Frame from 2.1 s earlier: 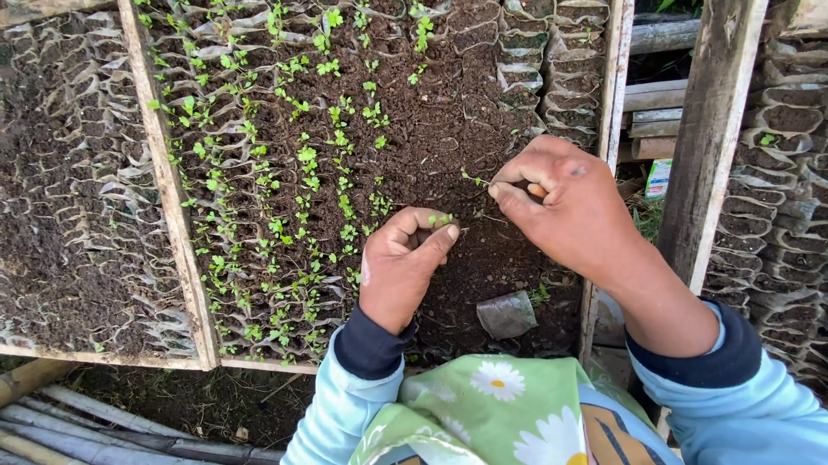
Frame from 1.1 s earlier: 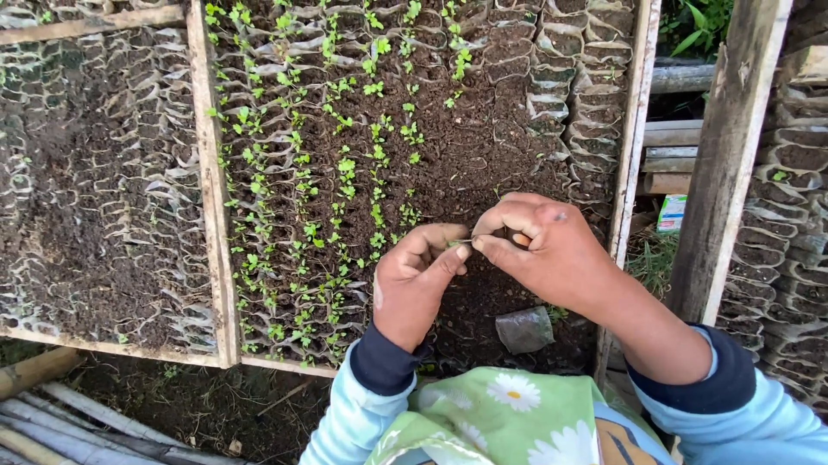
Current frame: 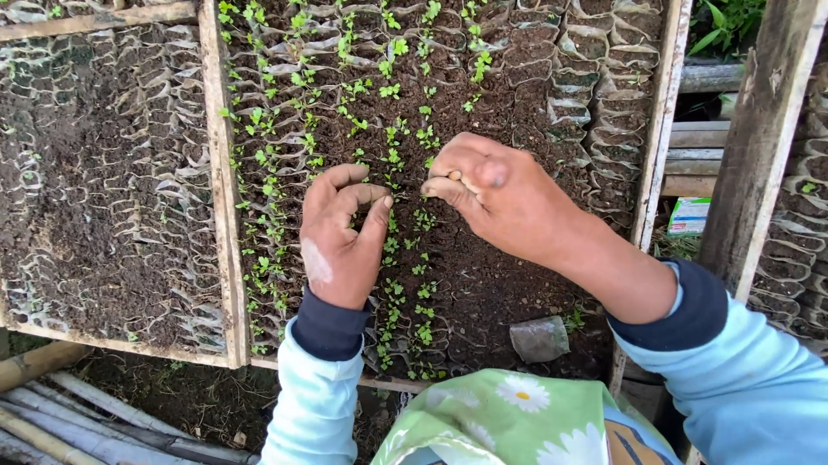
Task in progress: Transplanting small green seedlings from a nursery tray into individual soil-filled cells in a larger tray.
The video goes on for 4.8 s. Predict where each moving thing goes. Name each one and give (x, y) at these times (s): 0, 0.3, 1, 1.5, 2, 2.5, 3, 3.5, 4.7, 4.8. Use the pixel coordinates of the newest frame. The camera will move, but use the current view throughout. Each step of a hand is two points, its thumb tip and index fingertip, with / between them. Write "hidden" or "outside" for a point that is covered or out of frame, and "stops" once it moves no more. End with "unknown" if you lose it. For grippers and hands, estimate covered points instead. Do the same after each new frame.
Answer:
small wooden dibber stick: (457, 177) (443, 189) (486, 173) (501, 167) (499, 162) (488, 171) (491, 172) (604, 166) (565, 213) (572, 209)
small green seedling: (393, 196) (409, 189) (437, 180) (438, 181) (438, 182) (439, 183) hidden hidden hidden hidden
left hand: (386, 198)/(381, 197) (394, 188)/(395, 194) (421, 184)/(418, 186) (423, 186)/(424, 188) (422, 180)/(425, 185) (407, 179)/(412, 173) (434, 181)/(437, 181) (436, 175)/(436, 186) (423, 266)/(429, 259) (439, 266)/(444, 258)
right hand: (435, 189)/(438, 192) (426, 187)/(429, 195) (461, 168)/(458, 181) (477, 168)/(473, 183) (469, 163)/(466, 177) (464, 166)/(465, 182) (467, 169)/(467, 183) (575, 175)/(585, 205) (533, 221)/(531, 219) (537, 216)/(532, 213)

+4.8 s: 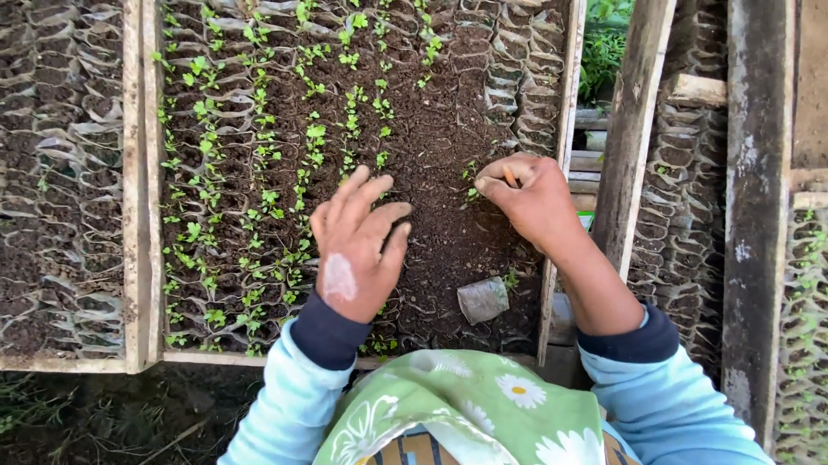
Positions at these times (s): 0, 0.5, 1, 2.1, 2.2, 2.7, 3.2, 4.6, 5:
small wooden dibber stick: (510, 176) (490, 193) (488, 200) (500, 63) (485, 60) (483, 68) (510, 66) (499, 60) (483, 68)
small green seedling: (471, 195) (471, 195) (471, 195) (411, 118) (415, 110) (435, 91) (439, 94) hidden (431, 88)
left hand: (401, 221)/(406, 213) (427, 220)/(430, 212) (447, 220)/(454, 185) (391, 123)/(393, 121) (395, 114)/(397, 113) (414, 97)/(414, 96) (418, 100)/(416, 100) (414, 108)/(412, 102) (407, 105)/(414, 85)
right hand: (481, 183)/(477, 181) (480, 198)/(476, 193) (476, 208)/(477, 209) (478, 72)/(473, 75) (464, 67)/(463, 79) (458, 66)/(460, 74) (482, 63)/(481, 73) (482, 60)/(475, 73) (466, 63)/(462, 77)

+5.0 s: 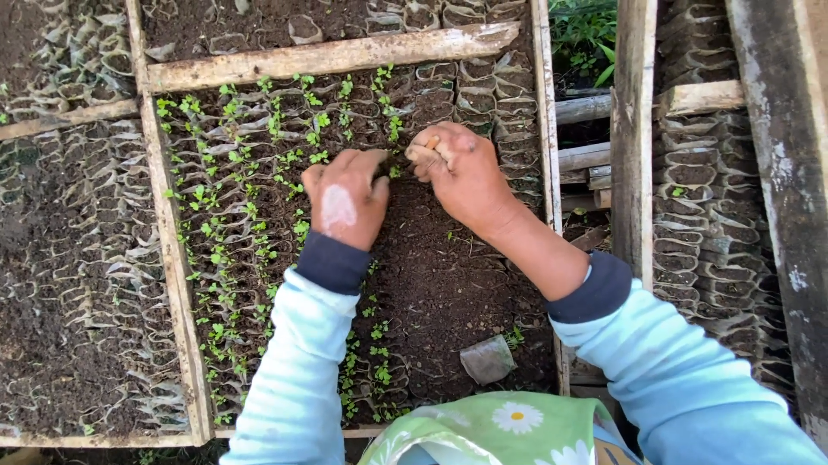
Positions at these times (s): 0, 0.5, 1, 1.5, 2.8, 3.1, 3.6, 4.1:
small wooden dibber stick: (432, 143) (429, 148) (511, 168) (480, 242) (470, 266) (459, 246) (423, 176) (435, 165)
small green seedling: (450, 236) (450, 236) (450, 236) (450, 236) (448, 256) (433, 250) (385, 202) (400, 189)
left hand: (382, 179)/(384, 159) (397, 178)/(399, 175) (385, 174)/(398, 178) (371, 200)/(382, 186) (447, 262)/(445, 244) (427, 250)/(427, 249) (376, 201)/(376, 198) (390, 192)/(389, 192)
right hand: (413, 145)/(415, 154) (413, 146)/(416, 150) (479, 171)/(481, 196) (468, 257)/(488, 258) (462, 261)/(456, 256) (453, 253)/(448, 249) (405, 179)/(406, 194) (412, 167)/(417, 179)

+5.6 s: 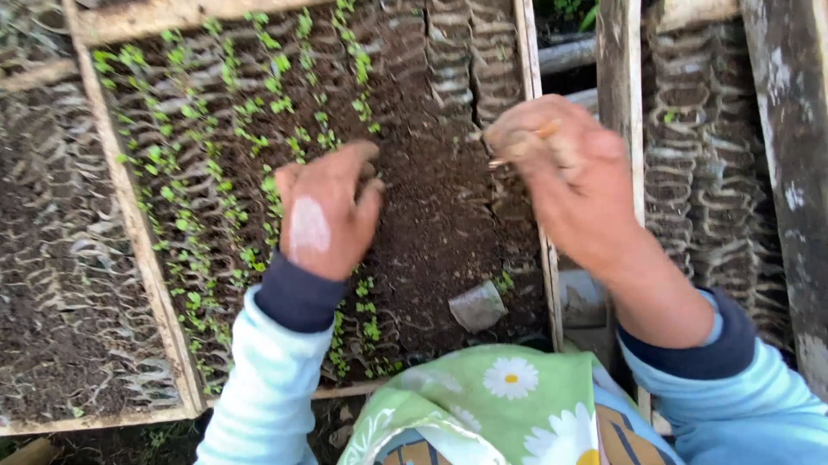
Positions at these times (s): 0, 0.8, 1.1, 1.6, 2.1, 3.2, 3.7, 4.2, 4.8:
small wooden dibber stick: (533, 137) (553, 280) (500, 295) (499, 281) (497, 268) (454, 240) (452, 228) (423, 140) (389, 135)
small polybag of seedlings: (477, 307) (460, 306) (456, 317) (462, 309) (463, 306) stops
small green seedling: hidden hidden hidden hidden hidden (434, 249) (415, 240) (358, 184) (359, 157)
left hand: (376, 189)/(381, 162) (455, 322)/(437, 302) (451, 318)/(433, 301) (465, 318)/(442, 301) (461, 313)/(441, 300) (424, 245)/(423, 249) (404, 236)/(407, 239) (336, 186)/(343, 189) (343, 154)/(342, 160)
right hand: (511, 135)/(492, 150) (535, 293)/(517, 297) (472, 305)/(468, 310) (454, 317)/(483, 319) (455, 296)/(465, 299) (458, 245)/(452, 241) (435, 239)/(430, 239) (404, 144)/(404, 151) (377, 136)/(375, 143)

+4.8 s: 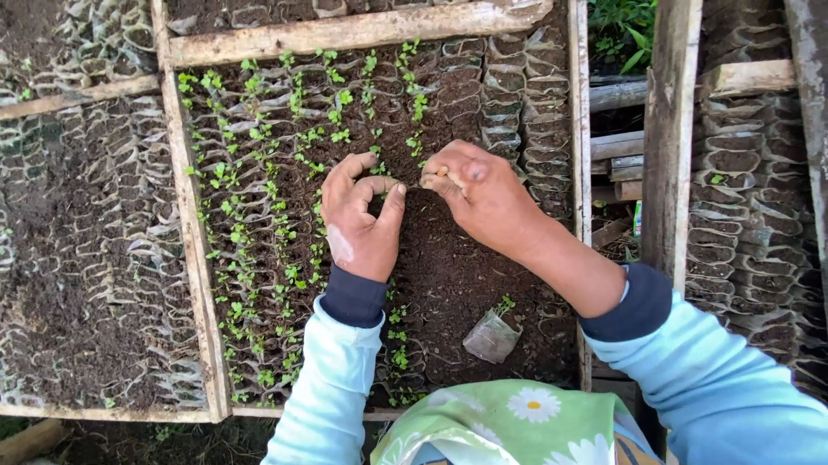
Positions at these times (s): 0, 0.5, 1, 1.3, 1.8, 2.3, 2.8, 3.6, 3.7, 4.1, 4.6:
small wooden dibber stick: (444, 172) (482, 162) (460, 165) (485, 155) (493, 159) (597, 260) (539, 312) (525, 301) (528, 301) (531, 256) (520, 233)
small green seedling: (411, 189) (426, 185) stops
small green seedling: hidden hidden hidden hidden hidden hidden hidden hidden hidden (515, 292) (495, 240)
left hand: (395, 184)/(394, 190) (412, 182)/(409, 187) (418, 182)/(414, 188) (421, 181)/(414, 185) (405, 204)/(404, 194) (498, 346)/(481, 318) (497, 357)/(473, 337) (493, 341)/(470, 327) (493, 341)/(470, 327) (507, 358)/(489, 331) (481, 332)/(471, 307)
right hand: (432, 172)/(429, 177) (460, 164)/(458, 173) (442, 165)/(440, 171) (462, 164)/(460, 168) (472, 173)/(466, 173) (575, 263)/(550, 283) (526, 325)/(528, 334) (490, 318)/(496, 316) (490, 317)/(498, 319) (519, 268)/(517, 271) (523, 244)/(518, 240)

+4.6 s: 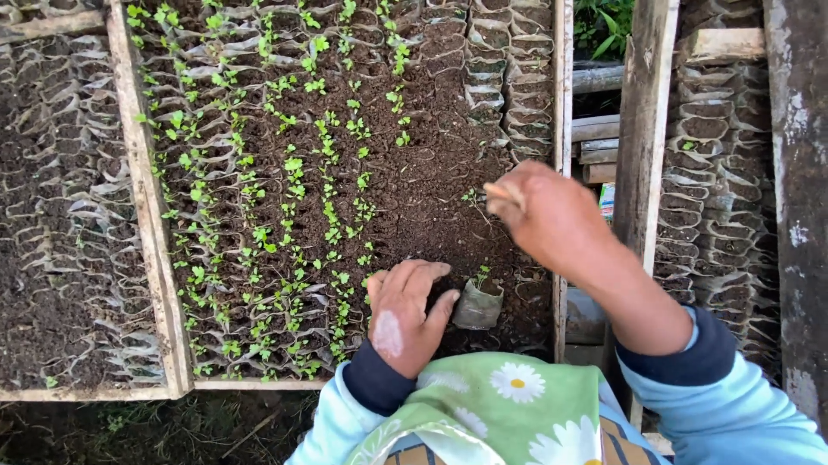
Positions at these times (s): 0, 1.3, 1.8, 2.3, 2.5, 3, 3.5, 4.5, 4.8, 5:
small wooden dibber stick: (501, 192) (453, 139) (408, 161) (480, 124) (466, 135) (455, 135) (465, 131) (491, 297) (490, 311) (511, 291)
small polybag of seedlings: (477, 306) (477, 306) (477, 306) (477, 306) (477, 306) (477, 306) (477, 306) (476, 304) (455, 296) (459, 299)
small green seedling: (475, 199) (382, 178) (376, 161) hidden hidden hidden (401, 153) stops
left hand: (459, 295)/(449, 269) (372, 184)/(368, 181) (365, 164)/(362, 164) (391, 161)/(390, 158) (391, 158)/(391, 157) (392, 161)/(392, 159) (394, 176)/(390, 153) (463, 317)/(452, 286) (470, 314)/(458, 291) (466, 313)/(454, 303)
right hand: (503, 203)/(498, 200) (437, 142)/(435, 158) (401, 158)/(400, 169) (449, 122)/(453, 139) (441, 132)/(440, 146) (437, 136)/(428, 149) (442, 139)/(435, 143) (489, 307)/(485, 295) (483, 308)/(476, 310) (485, 287)/(477, 293)

